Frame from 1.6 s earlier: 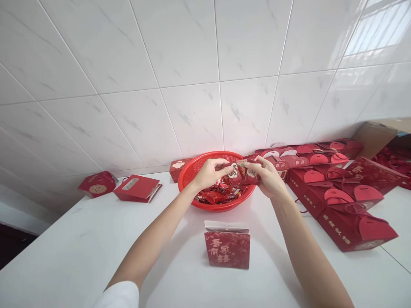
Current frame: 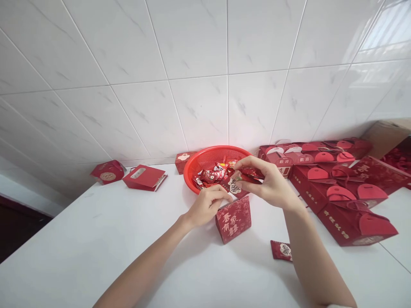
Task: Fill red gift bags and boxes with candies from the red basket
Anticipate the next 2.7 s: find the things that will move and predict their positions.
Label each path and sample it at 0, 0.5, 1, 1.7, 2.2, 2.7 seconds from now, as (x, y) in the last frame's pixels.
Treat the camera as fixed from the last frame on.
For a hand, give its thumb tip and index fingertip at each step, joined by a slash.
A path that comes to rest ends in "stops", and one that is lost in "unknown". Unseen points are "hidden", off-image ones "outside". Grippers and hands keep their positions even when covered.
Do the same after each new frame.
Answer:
red candy packet with cream emblem: (282, 251) (282, 251) (282, 251) (282, 251) (283, 250) (242, 199)
left hand: (224, 197)/(233, 205) (230, 213)/(233, 199) (228, 216)/(237, 197) (228, 218)/(232, 197) (230, 216)/(233, 197) (230, 216)/(234, 201)
right hand: (238, 182)/(235, 170) (237, 184)/(231, 176) (226, 189)/(224, 187) (230, 179)/(229, 182) (289, 258)/(282, 248) (233, 203)/(240, 188)

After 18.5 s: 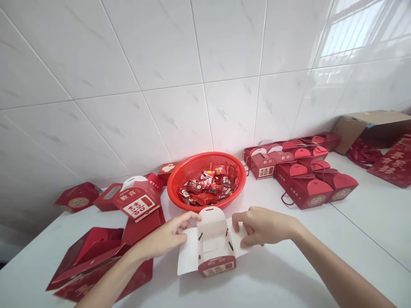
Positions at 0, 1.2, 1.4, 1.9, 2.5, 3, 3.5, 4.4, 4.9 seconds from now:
handful of red and white candies: hidden (217, 174) (218, 175) (212, 175) (220, 162) (224, 167) (223, 169) stops
left hand: (185, 242)/(203, 222) (201, 187)/(201, 177) (201, 181)/(201, 180) (202, 171)/(203, 172) (189, 187)/(195, 178) (195, 181)/(197, 178) (189, 169)/(189, 163) (195, 190)/(200, 186) (202, 193)/(195, 193)
right hand: (245, 247)/(237, 238) (218, 178)/(218, 175) (218, 177)/(219, 176) (212, 180)/(213, 175) (217, 166)/(224, 162) (218, 167)/(219, 164) (216, 167)/(217, 166) stops

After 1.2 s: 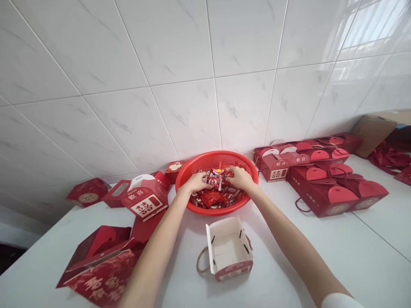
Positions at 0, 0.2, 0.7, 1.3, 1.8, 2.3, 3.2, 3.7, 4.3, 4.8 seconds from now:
handful of red and white candies: (226, 175) (227, 175) (221, 176) (231, 162) (236, 168) (235, 170) (234, 171) (233, 172) (238, 169) (238, 171)
left hand: (210, 187)/(210, 176) (209, 181)/(209, 180) (211, 171)/(212, 172) (197, 186)/(203, 177) (203, 181)/(205, 178) (198, 168)/(198, 162) (203, 190)/(208, 186) (211, 193)/(204, 193) (222, 162)/(222, 162) (223, 165)/(225, 164)
right hand: (227, 179)/(227, 175) (228, 178)/(228, 176) (222, 180)/(223, 176) (228, 167)/(235, 162) (229, 168)/(230, 164) (227, 168)/(228, 166) (226, 171)/(228, 168) (226, 171)/(228, 169) (232, 164)/(234, 161) (230, 167)/(232, 162)

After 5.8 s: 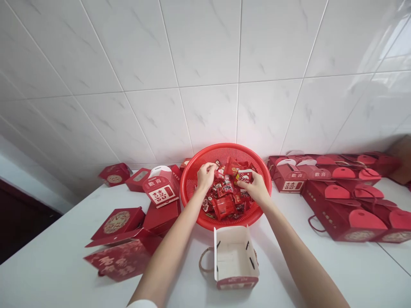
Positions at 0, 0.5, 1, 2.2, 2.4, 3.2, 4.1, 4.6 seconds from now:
red candy packet with round white label: hidden hidden hidden hidden hidden hidden (230, 163) (233, 175)
left hand: (214, 165)/(218, 167) (217, 174)/(206, 164) (215, 173)/(214, 175) (213, 166)/(216, 164) (228, 184)/(223, 182) (229, 173)/(227, 177) (225, 156)/(226, 160) (232, 166)/(235, 168)
right hand: (236, 181)/(238, 176) (233, 178)/(235, 174) (234, 178)/(235, 173) (242, 172)/(245, 171) (244, 168)/(245, 169) (251, 162)/(248, 167) (249, 169)/(248, 168) (243, 172)/(245, 171)

